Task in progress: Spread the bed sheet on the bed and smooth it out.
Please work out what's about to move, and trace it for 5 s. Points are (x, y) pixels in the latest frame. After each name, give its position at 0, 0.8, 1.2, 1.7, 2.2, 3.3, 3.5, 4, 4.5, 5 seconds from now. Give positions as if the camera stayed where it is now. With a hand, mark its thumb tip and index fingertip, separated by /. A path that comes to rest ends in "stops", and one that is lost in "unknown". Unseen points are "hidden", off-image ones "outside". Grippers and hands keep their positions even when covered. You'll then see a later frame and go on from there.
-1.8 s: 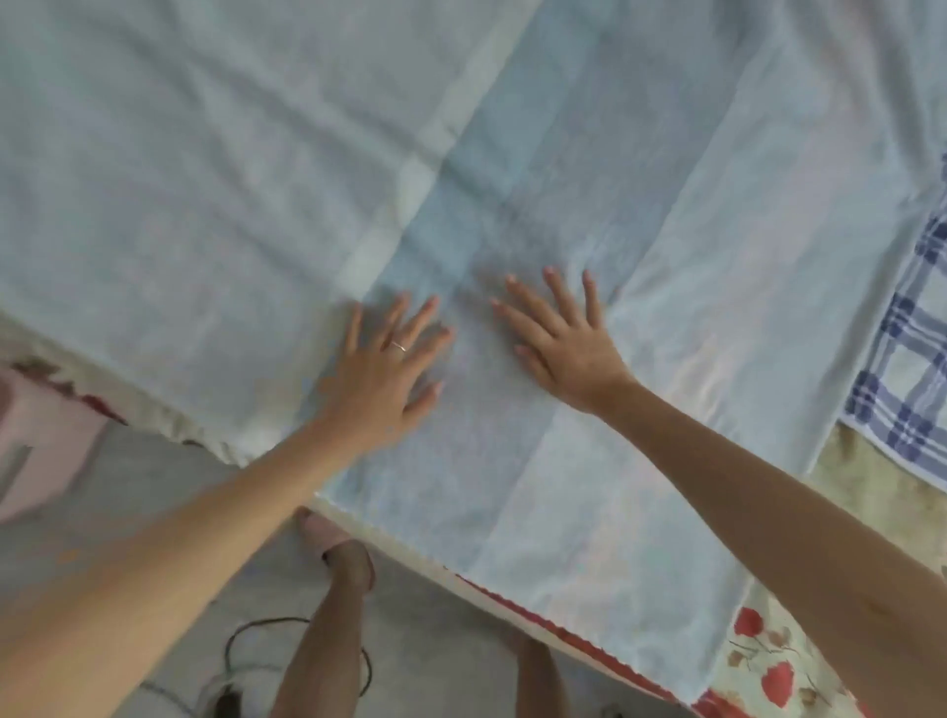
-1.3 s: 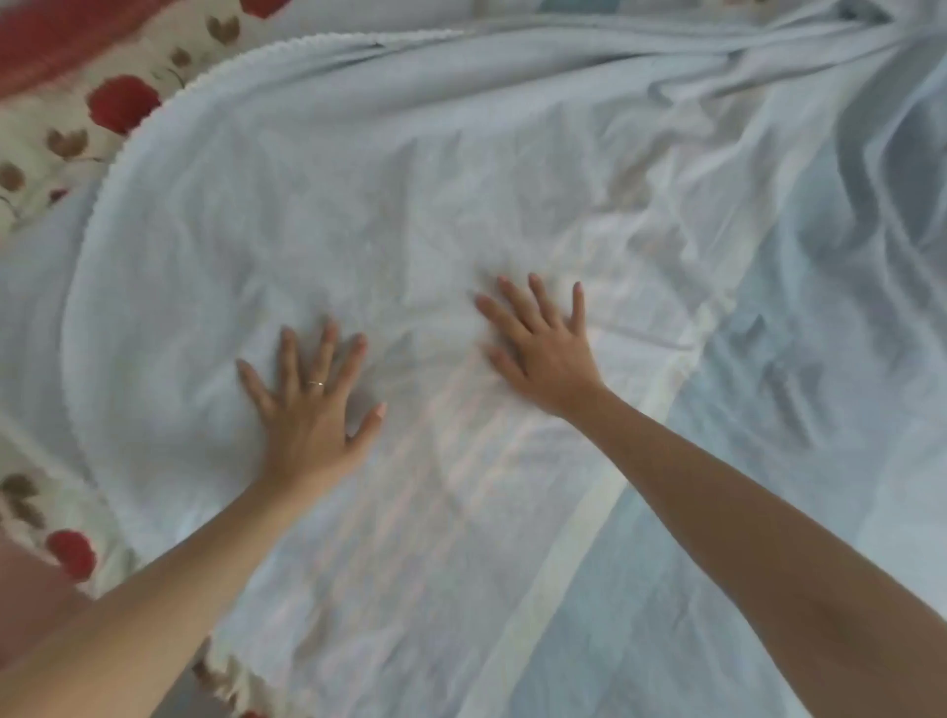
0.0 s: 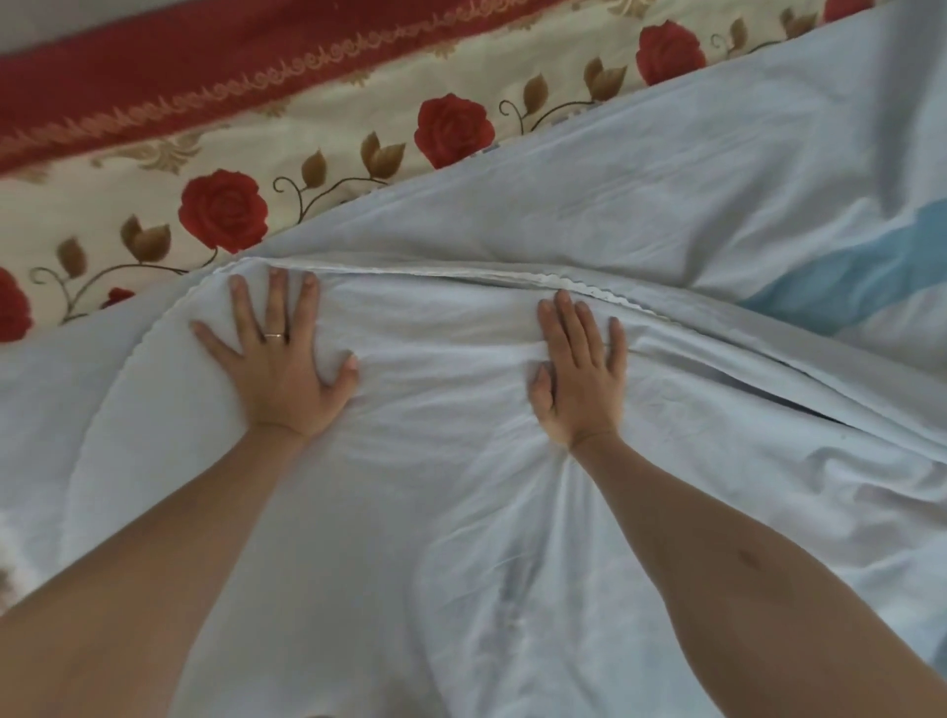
pale blue striped bed sheet: (518, 444) (642, 409) (682, 378) (705, 425) (753, 437) (761, 317) (762, 300) (739, 294) (721, 291) (737, 275)
left hand: (352, 351)/(307, 278) (473, 284)/(435, 197) (476, 277)/(412, 195) (482, 278)/(425, 203) (538, 281)/(546, 266) (505, 165)/(499, 149) (504, 165)/(499, 148) (498, 133)/(481, 138) (536, 140)/(517, 123) (549, 136)/(528, 134)
right hand: (541, 364)/(551, 303) (542, 369)/(548, 309) (536, 370)/(545, 304) (723, 317)/(712, 296) (783, 376)/(789, 334) outside (914, 80)/(907, 42) (798, 32)/(780, 50) (779, 38)/(773, 53) (780, 43)/(791, 44)

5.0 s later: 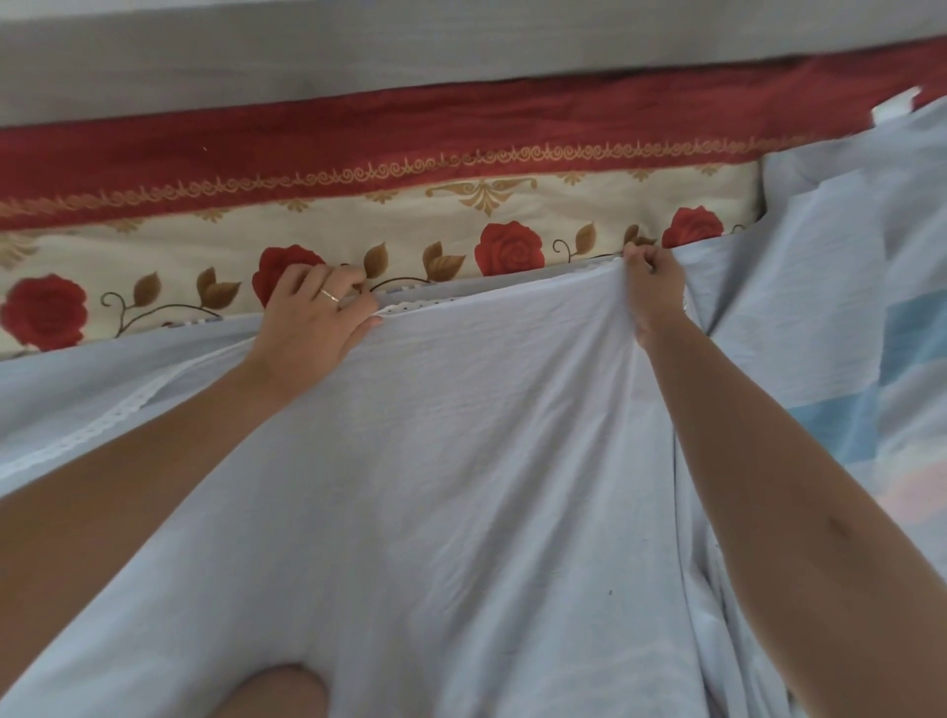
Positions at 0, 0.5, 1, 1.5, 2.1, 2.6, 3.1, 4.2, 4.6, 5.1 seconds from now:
pale blue striped bed sheet: (533, 466) (532, 473) (517, 447) (509, 445) (419, 466) (353, 555) (232, 581) (236, 563) (260, 565) (471, 586)
left hand: (372, 306)/(356, 297) (377, 308)/(362, 301) (360, 283)/(348, 292) (360, 286)/(354, 285) (356, 284)/(353, 284) (291, 388)/(311, 357) outside (85, 363)/(65, 345) (62, 348)/(67, 329) (360, 582)/(365, 496)
right hand: (627, 254)/(626, 263) (628, 252)/(629, 258) (625, 215)/(614, 265) (591, 236)/(626, 242) (470, 264)/(522, 248) (371, 376)/(424, 319) (221, 466)/(187, 388) (239, 391)/(206, 339) (221, 557)/(182, 503) (589, 499)/(615, 444)

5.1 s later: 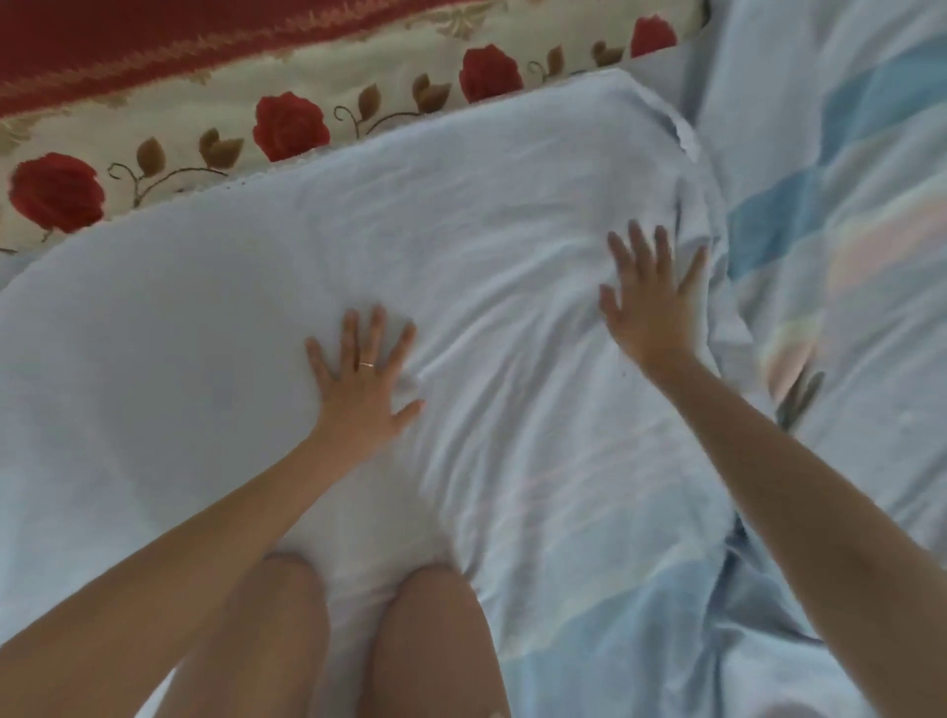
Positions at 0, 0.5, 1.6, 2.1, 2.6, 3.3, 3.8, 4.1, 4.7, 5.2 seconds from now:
pale blue striped bed sheet: (518, 385) (593, 384) (658, 423) (672, 502) (746, 636) (760, 606) (770, 620) (808, 645) (829, 569) (881, 600)
left hand: (419, 409)/(409, 332) (595, 340)/(552, 215) (651, 335)/(586, 221) (568, 570)/(610, 535) (731, 648)/(778, 613) (686, 615)/(689, 604) (775, 679)/(785, 665) (852, 621)/(856, 609) outside (922, 646)/outside
right hand: (606, 285)/(620, 240) (677, 329)/(720, 282) (755, 411)/(750, 445) (565, 653)/(617, 656) (896, 668)/(887, 647) outside/(703, 698) (806, 717)/(813, 699) outside (768, 683)/(763, 677) outside

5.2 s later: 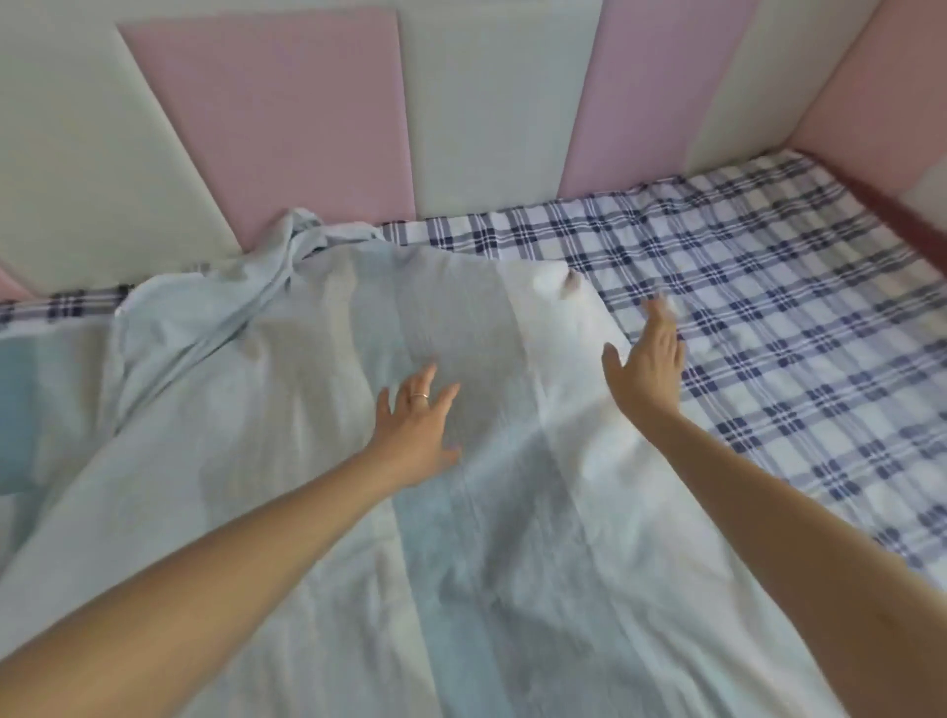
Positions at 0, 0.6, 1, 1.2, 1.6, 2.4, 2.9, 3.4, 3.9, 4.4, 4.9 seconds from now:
pale blue striped bed sheet: (414, 489) (465, 601) (485, 607) (505, 627) (529, 585) (539, 621) (454, 644) (288, 658) (151, 611) (107, 644) (121, 581)
left hand: (461, 448)/(453, 377) (416, 563)/(398, 502) outside/(443, 592) outside/(439, 596) outside/(438, 595) outside/(444, 592) outside/(442, 596) outside outside outside outside
right hand: (615, 344)/(657, 297) (591, 556)/(585, 506) outside/(563, 672) (737, 583)/(790, 553) (766, 528)/(772, 531) (717, 582)/(768, 565) (545, 547)/(563, 506) outside (184, 601)/(203, 529) (163, 647)/(191, 531) (120, 639)/(196, 530)

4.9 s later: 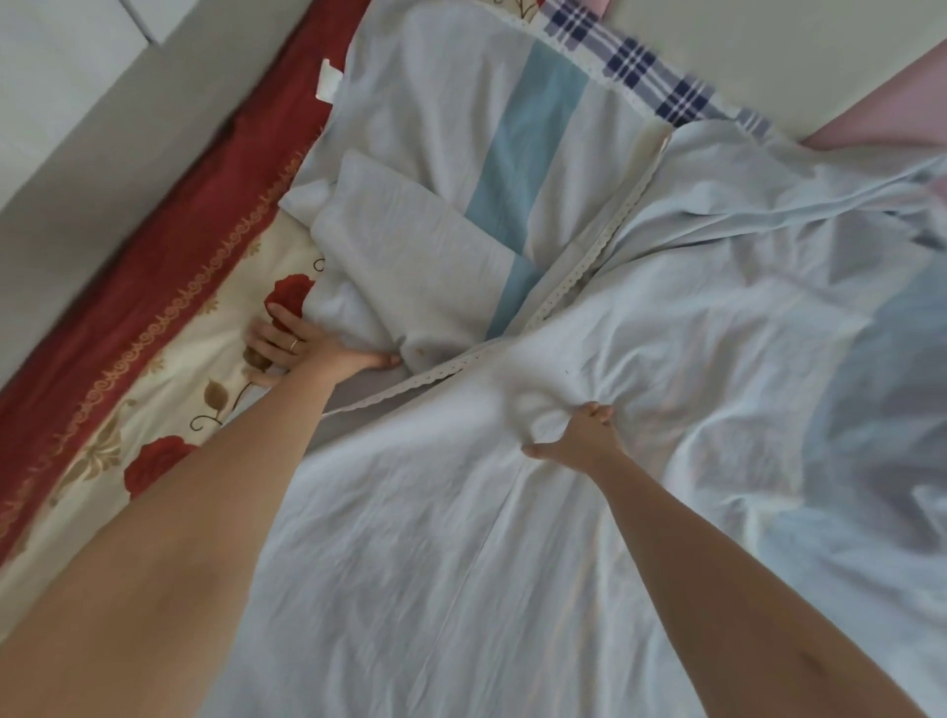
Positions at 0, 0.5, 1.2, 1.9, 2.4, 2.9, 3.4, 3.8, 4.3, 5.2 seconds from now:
pale blue striped bed sheet: (562, 415) (555, 385) (550, 329) (579, 276) (560, 293) (582, 326) (552, 364) (527, 376) (479, 363) (462, 386)
left hand: (410, 353)/(275, 304) (413, 339)/(261, 301) (414, 325)/(258, 296) (412, 337)/(255, 289) (403, 339)/(256, 294) (400, 342)/(297, 305) (306, 263)/(292, 282) (385, 363)/(360, 316) (271, 338)/(271, 332) (256, 385)/(246, 393)
right hand: (521, 447)/(601, 402) (574, 400)/(586, 404) (585, 148)/(574, 151) (526, 114)/(592, 81) (541, 93)/(530, 103) (463, 370)/(483, 306) (514, 295)/(498, 244) (481, 230)/(482, 223) (413, 215)/(384, 186) (372, 194)/(376, 185)

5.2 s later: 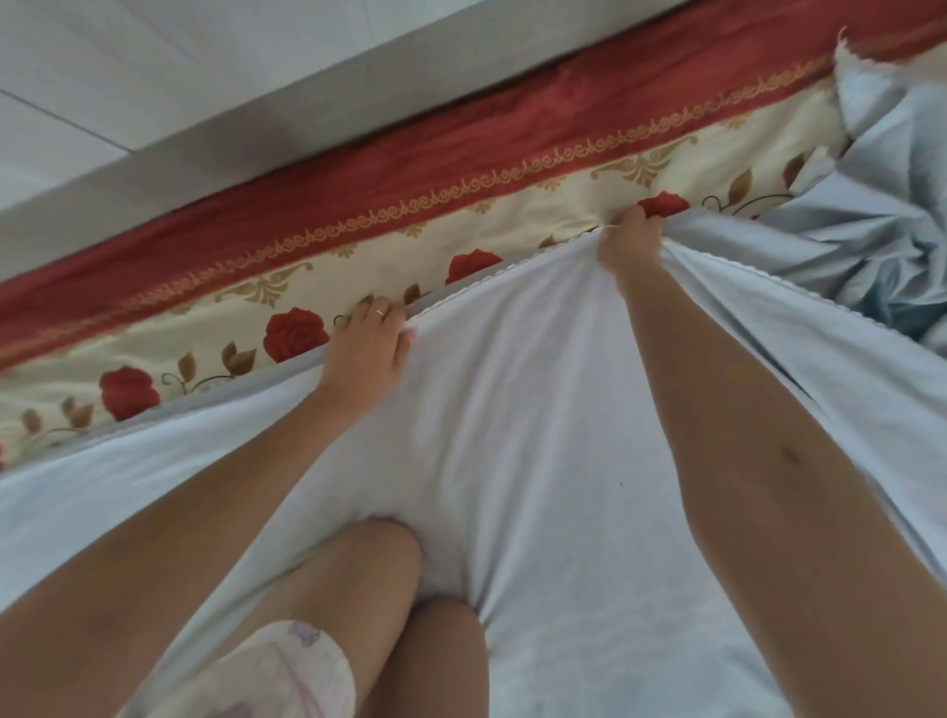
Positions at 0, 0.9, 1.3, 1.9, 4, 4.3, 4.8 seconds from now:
pale blue striped bed sheet: (547, 459) (627, 487) (649, 528) (705, 578) (672, 593) (647, 603) (613, 645)
left hand: (402, 328)/(391, 324) (471, 359)/(473, 306) (566, 441)/(590, 351) (641, 560)/(663, 461) (746, 532)/(725, 444) (626, 651)/(591, 498) (585, 622)/(592, 496)
right hand: (621, 229)/(632, 217) (504, 437)/(515, 394) (831, 477)/(879, 466) (804, 684)/(857, 690) (738, 639)/(750, 634) (744, 647)/(761, 647) (772, 711)/(763, 696)

